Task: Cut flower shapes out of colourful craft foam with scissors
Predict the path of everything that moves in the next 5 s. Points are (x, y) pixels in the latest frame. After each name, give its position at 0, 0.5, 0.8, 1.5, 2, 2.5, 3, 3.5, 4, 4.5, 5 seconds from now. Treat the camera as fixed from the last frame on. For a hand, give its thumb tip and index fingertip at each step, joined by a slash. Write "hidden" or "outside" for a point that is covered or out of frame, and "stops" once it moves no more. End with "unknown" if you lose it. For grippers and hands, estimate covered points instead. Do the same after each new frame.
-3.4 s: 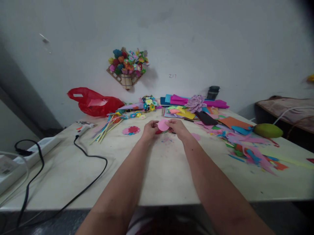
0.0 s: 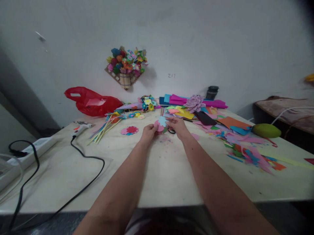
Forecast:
right hand: (164, 122)/(166, 120) (163, 125)/(163, 122) (163, 125)/(163, 120) (160, 122)/(165, 125) stops

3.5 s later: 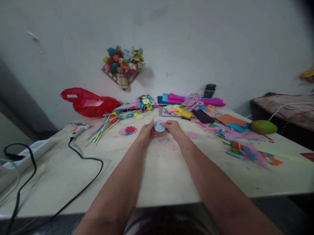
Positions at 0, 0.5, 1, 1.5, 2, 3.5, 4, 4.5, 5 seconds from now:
light blue foam flower: (159, 126) (159, 126) (159, 126) (160, 126) (157, 126) (152, 124) (148, 122) (150, 121) (147, 120)
black-handled scissors: hidden hidden hidden hidden hidden (166, 126) (167, 125) (162, 126) (160, 125)
left hand: (156, 118)/(159, 127) (163, 127)/(160, 129) (163, 127)/(160, 129) (162, 127)/(159, 128) (161, 125)/(158, 127) (155, 123)/(152, 125) (151, 121)/(147, 123) (153, 121)/(148, 124) (150, 119)/(146, 123)
right hand: (158, 122)/(164, 126) (158, 123)/(164, 127) (157, 122)/(164, 127) (158, 123)/(164, 127) (156, 123)/(161, 126) (173, 128)/(170, 125) (166, 127)/(165, 124) (155, 123)/(157, 122) (155, 126)/(158, 130)

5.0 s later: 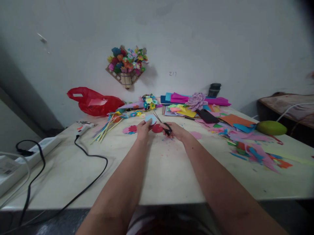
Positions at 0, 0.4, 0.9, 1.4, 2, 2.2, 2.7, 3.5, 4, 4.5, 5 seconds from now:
right hand: (159, 125)/(162, 129) (158, 127)/(162, 132) (158, 127)/(162, 132) (158, 127)/(161, 131) (158, 128)/(161, 132) (159, 129)/(161, 131) (159, 130)/(162, 133) stops

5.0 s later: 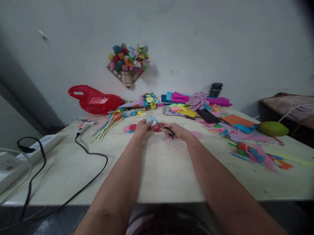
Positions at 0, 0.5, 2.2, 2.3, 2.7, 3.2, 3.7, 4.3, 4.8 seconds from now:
light blue foam flower: (152, 121) (152, 120) (156, 120) (156, 120) (155, 120) (154, 120) (157, 122) (164, 129) (159, 125)
black-handled scissors: (164, 128) (163, 127) (163, 125) (163, 125) (162, 125) (162, 124) (167, 123) (169, 120) (169, 119)
right hand: (161, 130)/(163, 133) (160, 129)/(160, 131) (158, 124)/(161, 128) (157, 124)/(161, 129) (155, 124)/(160, 129) (155, 125)/(160, 129) (160, 124)/(163, 125) (163, 123)/(165, 117) (162, 121)/(166, 117)

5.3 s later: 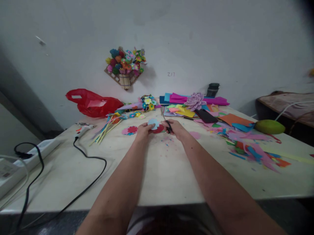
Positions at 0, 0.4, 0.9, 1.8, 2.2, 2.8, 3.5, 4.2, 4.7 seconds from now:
black-handled scissors: (166, 123) (163, 126) (162, 127) (161, 128) (161, 128) (161, 128) (162, 129) stops
left hand: (156, 125)/(154, 123) (152, 123)/(149, 122) (152, 123)/(149, 122) (152, 123)/(148, 123) (151, 122)/(149, 122) (151, 123)/(149, 122) (151, 124)/(149, 123) (151, 125)/(147, 120) (151, 126)/(148, 120)
right hand: (159, 123)/(163, 124) (159, 128)/(161, 132) (158, 130)/(161, 133) (157, 131)/(160, 133) (157, 131)/(160, 133) (159, 132)/(160, 133) (159, 133)/(163, 135) stops

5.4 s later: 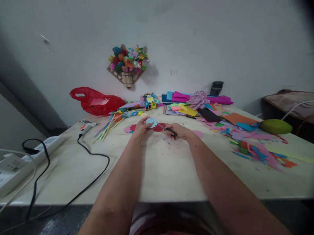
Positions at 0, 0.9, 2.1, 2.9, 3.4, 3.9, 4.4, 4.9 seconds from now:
light blue foam flower: (152, 122) (154, 121) (159, 122) stops
left hand: (154, 124)/(150, 117) (156, 123)/(154, 121) (159, 122)/(157, 121) (159, 122)/(157, 122) (158, 122)/(156, 123) stops
right hand: (165, 132)/(164, 134) (165, 131)/(164, 131) (162, 127)/(165, 129) (160, 127)/(164, 130) (159, 125)/(162, 130) (159, 127)/(162, 130) stops

